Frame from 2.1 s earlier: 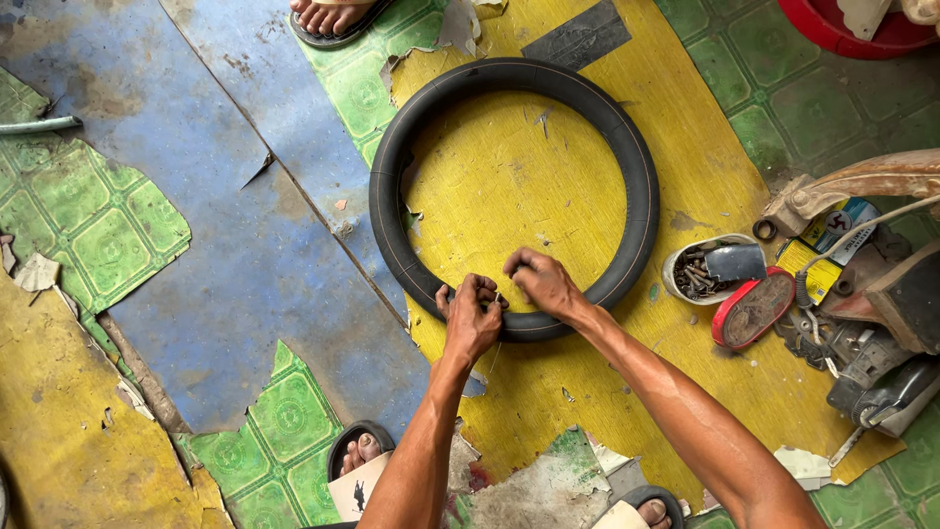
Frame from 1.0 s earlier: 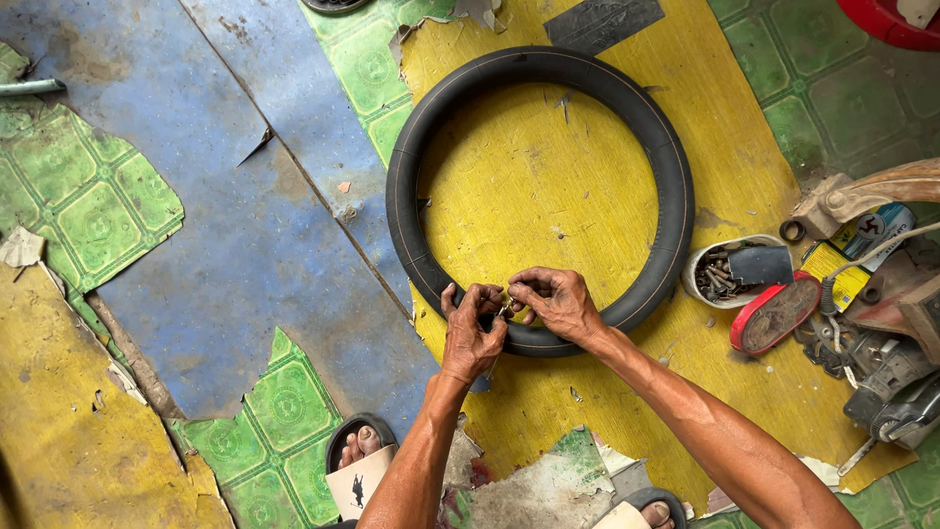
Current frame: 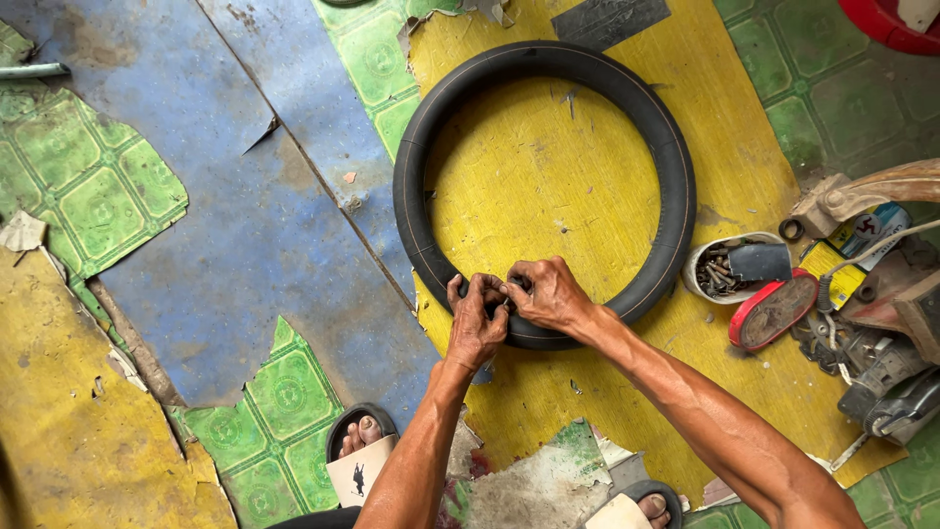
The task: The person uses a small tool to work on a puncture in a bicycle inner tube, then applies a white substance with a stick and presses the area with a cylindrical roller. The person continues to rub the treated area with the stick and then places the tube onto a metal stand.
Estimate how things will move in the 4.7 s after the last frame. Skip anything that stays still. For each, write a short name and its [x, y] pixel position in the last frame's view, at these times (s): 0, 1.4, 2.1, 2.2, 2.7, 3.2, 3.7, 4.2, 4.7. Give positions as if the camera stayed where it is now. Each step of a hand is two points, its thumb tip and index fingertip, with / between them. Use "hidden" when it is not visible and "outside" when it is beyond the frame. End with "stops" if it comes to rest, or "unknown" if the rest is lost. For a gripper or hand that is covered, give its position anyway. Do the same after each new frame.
left hand: [500, 307]/[498, 288] [516, 302]/[506, 298] [518, 296]/[508, 295] stops
right hand: [506, 283]/[512, 279] [516, 281]/[529, 281] [520, 278]/[529, 270] [517, 281]/[529, 279] [514, 285]/[524, 280] [514, 278]/[523, 279] [512, 279]/[516, 276] stops

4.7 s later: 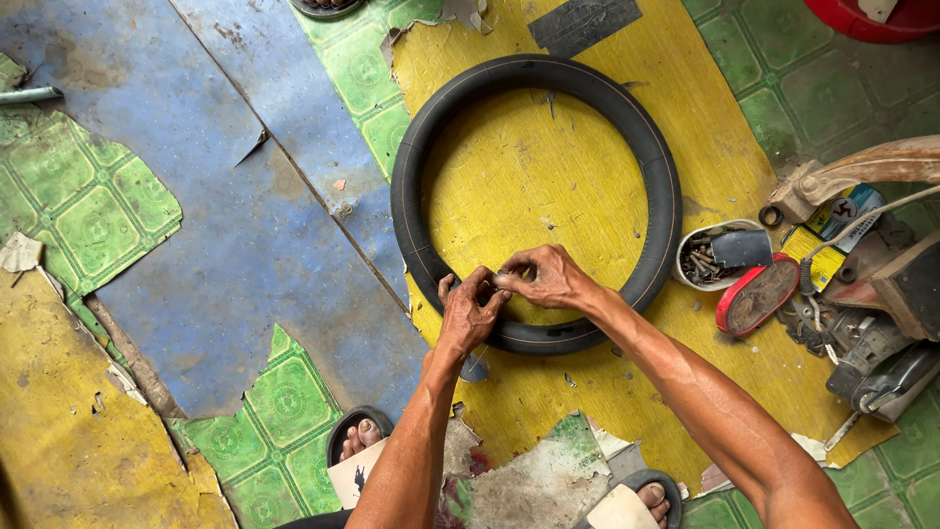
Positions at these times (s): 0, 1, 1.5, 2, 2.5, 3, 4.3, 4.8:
left hand: [509, 292]/[495, 281] [489, 284]/[498, 292] [491, 290]/[502, 288] [490, 294]/[487, 284] [493, 295]/[491, 287] [495, 298]/[496, 290] [497, 283]/[501, 291] [502, 284]/[499, 282]
right hand: [500, 284]/[504, 276] [512, 278]/[506, 265] [519, 283]/[506, 278] [508, 284]/[517, 291] [507, 285]/[509, 289] [515, 275]/[508, 272] [518, 279]/[505, 252] [503, 276]/[501, 272]

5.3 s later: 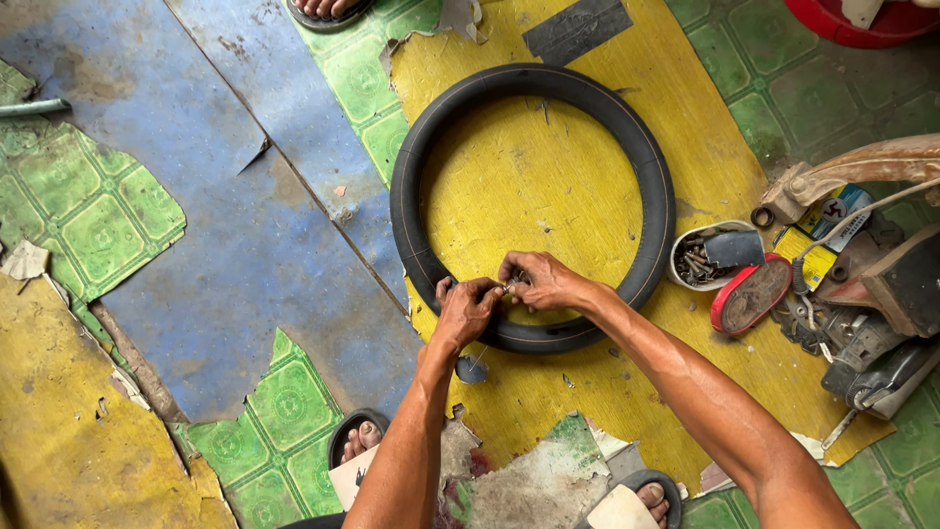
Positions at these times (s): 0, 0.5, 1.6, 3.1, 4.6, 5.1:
black rubber inner tube: [532, 207] [531, 208] [526, 205] [549, 155] [535, 161] [533, 173]
small metal valve tool: [513, 285] [513, 270] [533, 220] stops
small white matchstick: hidden hidden hidden [517, 232] [519, 250] [521, 265]
red oval lid: [752, 295] [752, 295] [752, 295] [683, 292] [697, 282] [697, 282]
left hand: [500, 290]/[499, 295] [492, 293]/[498, 293] [476, 339]/[498, 304] [520, 214]/[514, 236] [520, 236]/[517, 248] [521, 250]/[520, 261]
right hand: [509, 284]/[505, 280] [526, 270]/[514, 272] [561, 311]/[546, 308] [661, 320]/[688, 251] [851, 268]/[920, 272] [920, 260]/[902, 260]

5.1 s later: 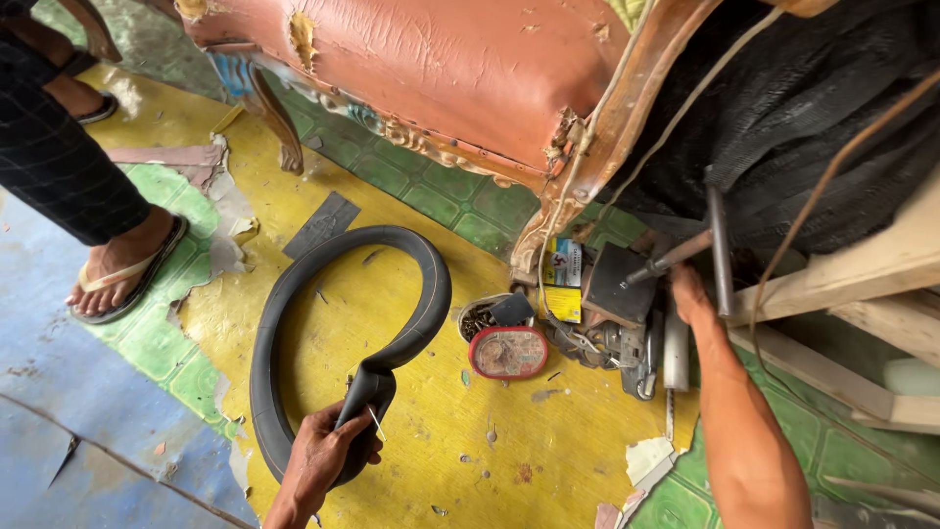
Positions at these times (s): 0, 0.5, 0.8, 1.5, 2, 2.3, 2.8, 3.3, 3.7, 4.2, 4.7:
black rubber inner tube: [348, 341] [349, 343] [350, 342] [346, 335] [361, 342] [343, 329] [344, 313] [343, 323] [348, 332] stops
small white matchstick: [376, 422] [382, 422] [382, 418] [383, 414] [384, 402] [384, 393] [405, 337] [410, 358] [406, 397] [415, 404] hidden
white cylindrical pipe: [676, 347] [676, 347] [676, 347] [676, 321] [688, 372] outside [433, 436] [415, 442] [410, 444] [350, 467] [350, 467]
thin hacksaw blade: [670, 414] [670, 414] [670, 414] [670, 414] hidden hidden hidden [573, 467] [564, 475] stops
metal press with T-handle: [623, 288] [617, 304] [613, 332] [608, 360] stops
left hand: [367, 410]/[376, 418] [374, 410]/[382, 418] [372, 408]/[382, 411] [372, 404]/[380, 411] [398, 417]/[396, 416] [370, 380]/[374, 389] [383, 336]/[392, 354] [387, 353]/[392, 370] [388, 400]/[392, 390] [396, 382]/[397, 391] [401, 392]/[392, 397]
right hand: [668, 252]/[665, 256] [643, 276]/[643, 272] [635, 311]/[638, 302] [669, 374]/[692, 360] [692, 414]/[705, 421] [676, 525]/[695, 521] [502, 502]/[522, 464] [618, 508]/[632, 505] [437, 477]/[459, 435] [399, 413]/[427, 406] [401, 428]/[411, 400]

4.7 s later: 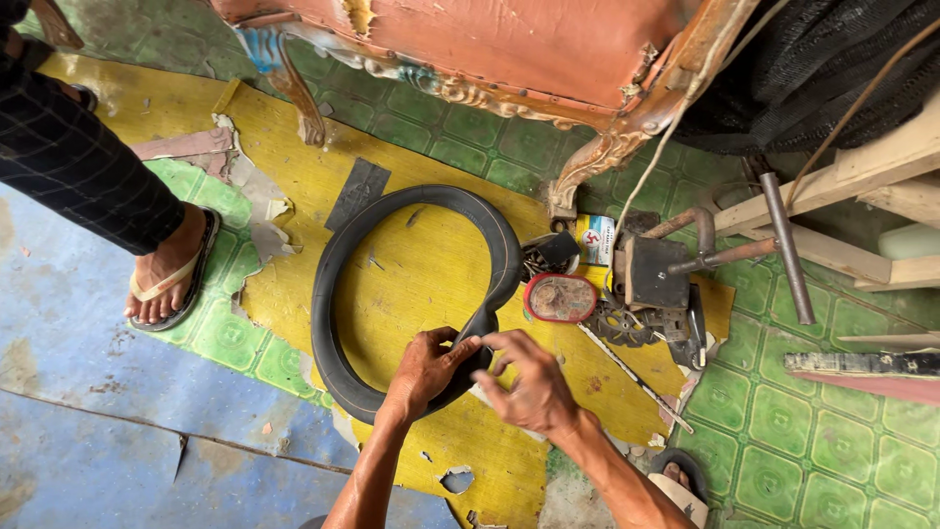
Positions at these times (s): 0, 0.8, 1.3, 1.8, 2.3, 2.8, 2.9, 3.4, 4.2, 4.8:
black rubber inner tube: [416, 298] [420, 298] [427, 298] [420, 298] [416, 303] [414, 311] [414, 310] [410, 307] [400, 303] [397, 311]
white cylindrical pipe: [492, 392] [492, 392] [492, 392] [494, 406] [471, 382] [435, 360] [433, 362] [430, 344] [423, 343] [427, 354]
left hand: [476, 337]/[461, 344] [458, 325]/[473, 345] [463, 329]/[477, 346] [452, 319]/[468, 348] [453, 323]/[461, 358] [462, 337]/[444, 364] [467, 338]/[457, 357] [462, 336]/[425, 367] [441, 348]/[459, 351] [448, 344]/[479, 351]
right hand: [489, 367]/[491, 342] [528, 312]/[512, 334] [504, 322]/[501, 341] [516, 400]/[517, 401] [495, 414]/[498, 392] [489, 350]/[485, 383] [480, 345]/[483, 383] [487, 335]/[478, 370] [495, 343]/[508, 350] [489, 344]/[511, 346]

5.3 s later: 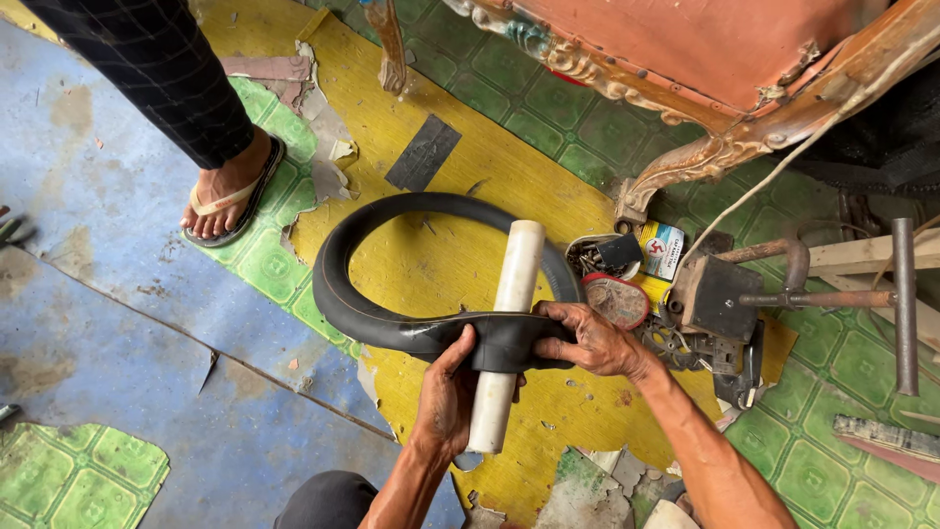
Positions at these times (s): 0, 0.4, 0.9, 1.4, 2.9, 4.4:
black rubber inner tube: [445, 282] [446, 276] [447, 278] [439, 263] [438, 247] [452, 255]
white cylindrical pipe: [505, 336] [515, 339] [527, 345] [490, 308] [493, 287] [519, 310]
thin hacksaw blade: [667, 399] [667, 399] [667, 399] [667, 399] [573, 296] [535, 337]
left hand: [466, 324]/[511, 343] [489, 332]/[516, 331] [491, 339]/[550, 343] [464, 317]/[491, 318] [471, 290]/[494, 296] [497, 303]/[528, 314]
right hand: [539, 353]/[537, 339] [540, 348]/[509, 311] [556, 351]/[539, 350] [542, 346]/[559, 329] [581, 349]/[588, 342] [562, 339]/[553, 328]

